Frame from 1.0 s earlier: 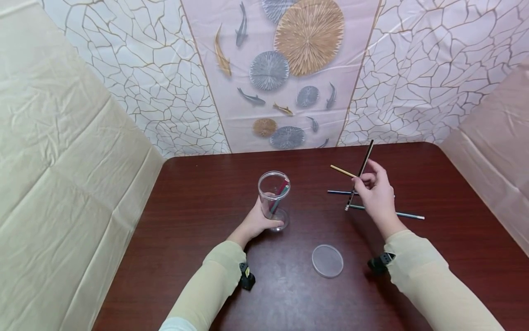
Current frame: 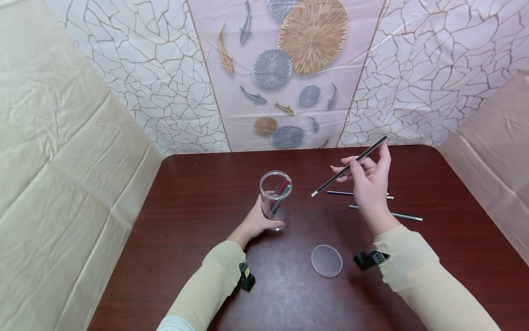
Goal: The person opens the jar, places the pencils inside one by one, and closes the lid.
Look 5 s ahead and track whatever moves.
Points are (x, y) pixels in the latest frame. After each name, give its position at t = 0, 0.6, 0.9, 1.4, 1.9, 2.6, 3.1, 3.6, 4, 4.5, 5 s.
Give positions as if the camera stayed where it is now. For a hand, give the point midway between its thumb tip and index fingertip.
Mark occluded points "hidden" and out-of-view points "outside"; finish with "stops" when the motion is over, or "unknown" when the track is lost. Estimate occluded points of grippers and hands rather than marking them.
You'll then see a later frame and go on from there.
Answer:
black pencil: (348, 167) (330, 163) (320, 169) (304, 182) (297, 182) (286, 190) (281, 192) (272, 207) stops
right hand: (369, 149) (348, 153) (335, 158) (324, 167) (323, 167) (305, 186) (295, 184) (305, 182) (334, 181) (344, 187) (359, 195)

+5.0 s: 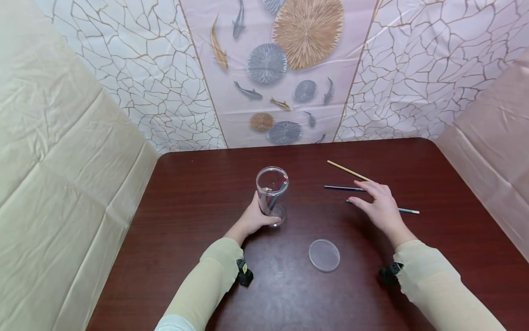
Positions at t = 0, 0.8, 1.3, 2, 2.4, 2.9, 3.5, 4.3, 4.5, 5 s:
teal pencil: (381, 207) (381, 207) (382, 205) (365, 195) (365, 184) (348, 168) (330, 159) (299, 165) (293, 169) (286, 179)
right hand: (356, 191) (369, 198) (366, 202) (361, 193) (369, 169) (366, 153) (356, 145) (313, 149) (306, 154) (296, 164)

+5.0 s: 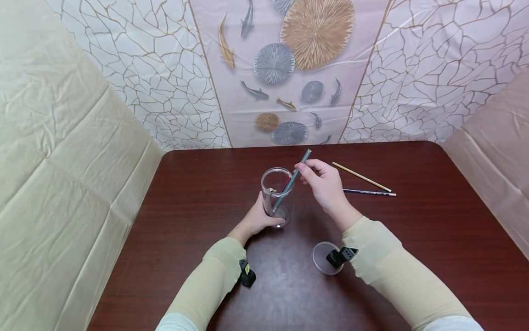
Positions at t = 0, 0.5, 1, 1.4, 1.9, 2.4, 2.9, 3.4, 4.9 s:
teal pencil: (293, 180) (287, 188) (274, 195) stops
dark blue pencil: (363, 192) (363, 192) (363, 192) (363, 192) (363, 192) (363, 192) (363, 192) (364, 191) (355, 181)
right hand: (303, 166) (295, 174) (311, 167) (320, 173) (335, 178) (350, 183) (359, 186) (357, 188) (355, 177)

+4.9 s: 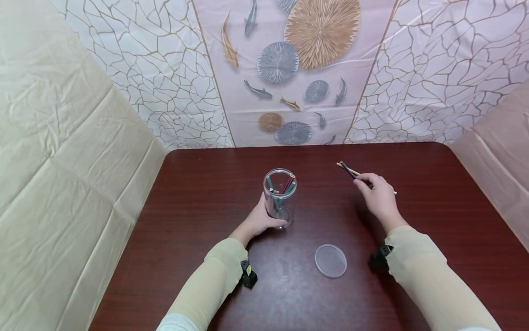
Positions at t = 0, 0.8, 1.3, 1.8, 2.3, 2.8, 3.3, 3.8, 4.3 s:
dark blue pencil: (360, 183) (351, 171) (353, 162) (330, 162) (304, 182) (287, 189) (278, 197) stops
right hand: (360, 179) (359, 158) (367, 152) (347, 155) (317, 168) (303, 184) (315, 174) (328, 174) (339, 174)

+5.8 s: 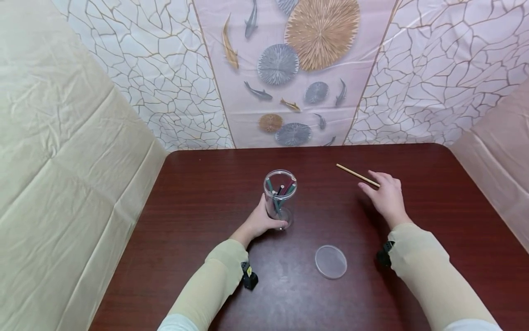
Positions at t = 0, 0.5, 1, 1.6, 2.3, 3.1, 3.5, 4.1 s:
yellow pencil: (365, 178) (365, 178) (362, 177) (365, 182) (362, 171) (347, 148) (340, 143) (317, 151)
right hand: (369, 178) (370, 174) (366, 179) (368, 183) (365, 169) (358, 133) (349, 135) (321, 144)

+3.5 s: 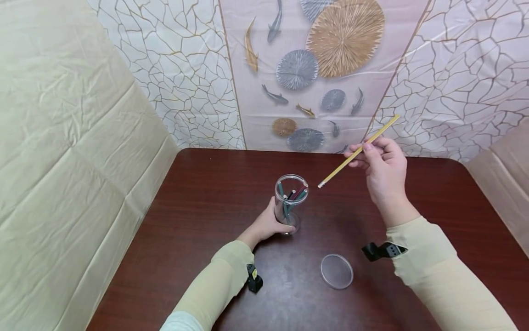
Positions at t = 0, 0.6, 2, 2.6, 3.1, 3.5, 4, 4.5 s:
yellow pencil: (359, 152) (333, 157) (304, 183) (294, 199) stops
right hand: (369, 144) (339, 152) (319, 169) (322, 170) (325, 179) (328, 196) (334, 225) (339, 250)

